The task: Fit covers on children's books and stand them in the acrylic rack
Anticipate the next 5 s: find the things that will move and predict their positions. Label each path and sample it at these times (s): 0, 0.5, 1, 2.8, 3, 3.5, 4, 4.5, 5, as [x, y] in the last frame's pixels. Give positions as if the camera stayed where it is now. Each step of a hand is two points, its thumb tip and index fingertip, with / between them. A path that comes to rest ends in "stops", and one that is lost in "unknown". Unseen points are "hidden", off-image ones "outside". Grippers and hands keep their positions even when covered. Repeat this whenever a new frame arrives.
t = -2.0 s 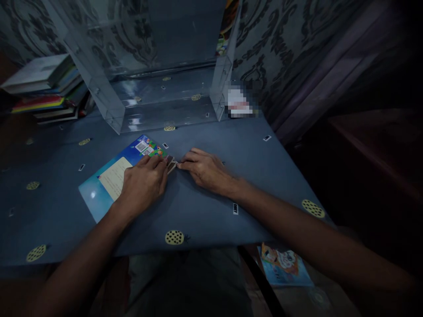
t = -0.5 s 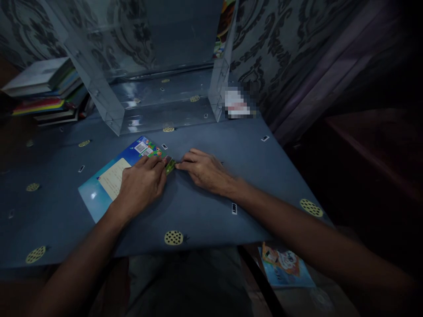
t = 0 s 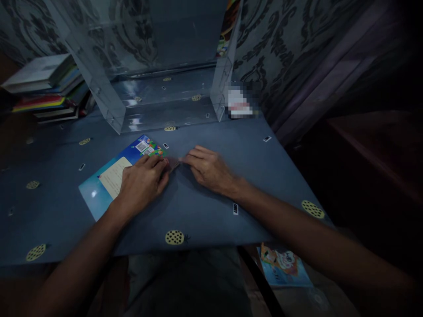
blue children's book with a cartoon carp cover: [126, 177] [125, 178] [129, 179] [82, 297] [50, 299] [68, 169] [129, 198] [137, 187] [136, 181]
left hand: [167, 170]/[168, 164] [159, 170]/[163, 166] [94, 183]/[97, 172] unknown
right hand: [187, 162]/[176, 165] [187, 170]/[174, 168] [181, 172]/[170, 168] [156, 271]/[153, 245] [146, 253]/[145, 232] [163, 184]/[164, 194] [131, 265]/[141, 252] [112, 227]/[124, 233] [117, 228]/[126, 234]

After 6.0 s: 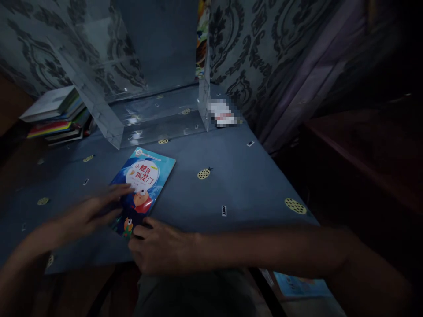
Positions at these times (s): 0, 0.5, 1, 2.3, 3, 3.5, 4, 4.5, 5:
blue children's book with a cartoon carp cover: [139, 188] [134, 184] [126, 183] [124, 185] [123, 185] [123, 185] [124, 184] [124, 185] [128, 188]
left hand: [125, 209]/[137, 191] [174, 166]/[165, 166] [161, 172]/[160, 172] [159, 172]/[162, 175] [160, 173]/[162, 173] [161, 173]/[163, 174] [156, 175]/[164, 173] [156, 179]/[162, 170] [128, 178]/[129, 167]
right hand: [135, 258]/[144, 257] [134, 262]/[148, 266] [118, 263]/[125, 263] [176, 178]/[170, 176] [175, 178]/[170, 176] [177, 178]/[163, 170] [172, 180]/[164, 173] [171, 184]/[162, 180] [169, 186]/[163, 179]

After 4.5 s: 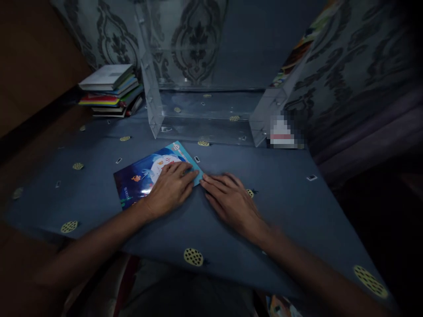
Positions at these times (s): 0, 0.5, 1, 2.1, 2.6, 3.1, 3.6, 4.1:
blue children's book with a cartoon carp cover: [157, 176] [158, 180] [182, 202] [179, 202] [180, 200] [180, 202] [181, 200] [191, 190]
left hand: [191, 181]/[197, 173] [161, 170]/[162, 158] [166, 184]/[166, 174] [203, 260]/[225, 252] [195, 264]/[226, 271] [158, 182]/[156, 162] [162, 177]/[162, 171] [170, 160]/[173, 158]
right hand: [206, 192]/[196, 184] [203, 193]/[197, 183] [199, 175]/[201, 163] [200, 175]/[200, 160] [200, 176]/[200, 161] [192, 178]/[200, 160] [190, 176]/[200, 160] [209, 164]/[217, 145]

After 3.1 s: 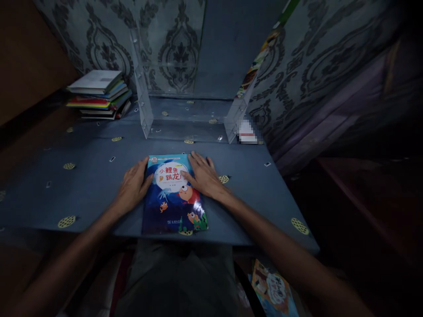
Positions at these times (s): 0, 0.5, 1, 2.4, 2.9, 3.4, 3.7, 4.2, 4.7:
blue children's book with a cartoon carp cover: [173, 190] [174, 188] [182, 178] [181, 156] [181, 154] [183, 152] [183, 151] [203, 127] outside
left hand: [153, 174]/[150, 158] [157, 168]/[157, 165] [165, 153]/[166, 152] [152, 136]/[160, 136] [154, 144]/[159, 141] [160, 151]/[167, 148] [161, 151]/[167, 149] [178, 129]/[182, 131] outside
right hand: [182, 169]/[188, 156] [181, 168]/[188, 155] [196, 156]/[201, 142] [205, 159]/[197, 164] [202, 161]/[197, 157] [203, 158]/[195, 154] [205, 158]/[198, 158] [222, 139]/[216, 142] outside

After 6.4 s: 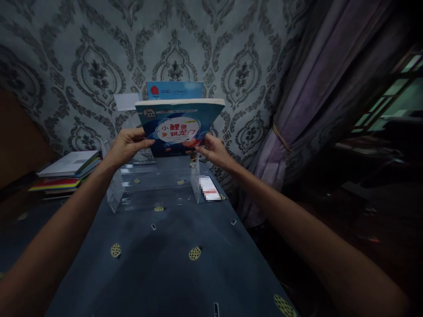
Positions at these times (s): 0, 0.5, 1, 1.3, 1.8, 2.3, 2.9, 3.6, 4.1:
blue children's book with a cartoon carp cover: [177, 130] [178, 132] [173, 124] [172, 125] [174, 129] [173, 132] [175, 132] [179, 131] [177, 141]
left hand: [159, 142]/[156, 140] [160, 143]/[156, 142] [157, 135]/[156, 132] [157, 136]/[157, 133] [159, 135]/[160, 131] [159, 139]/[157, 136] [160, 139]/[156, 139] [161, 136]/[154, 140] [159, 146]/[153, 151]

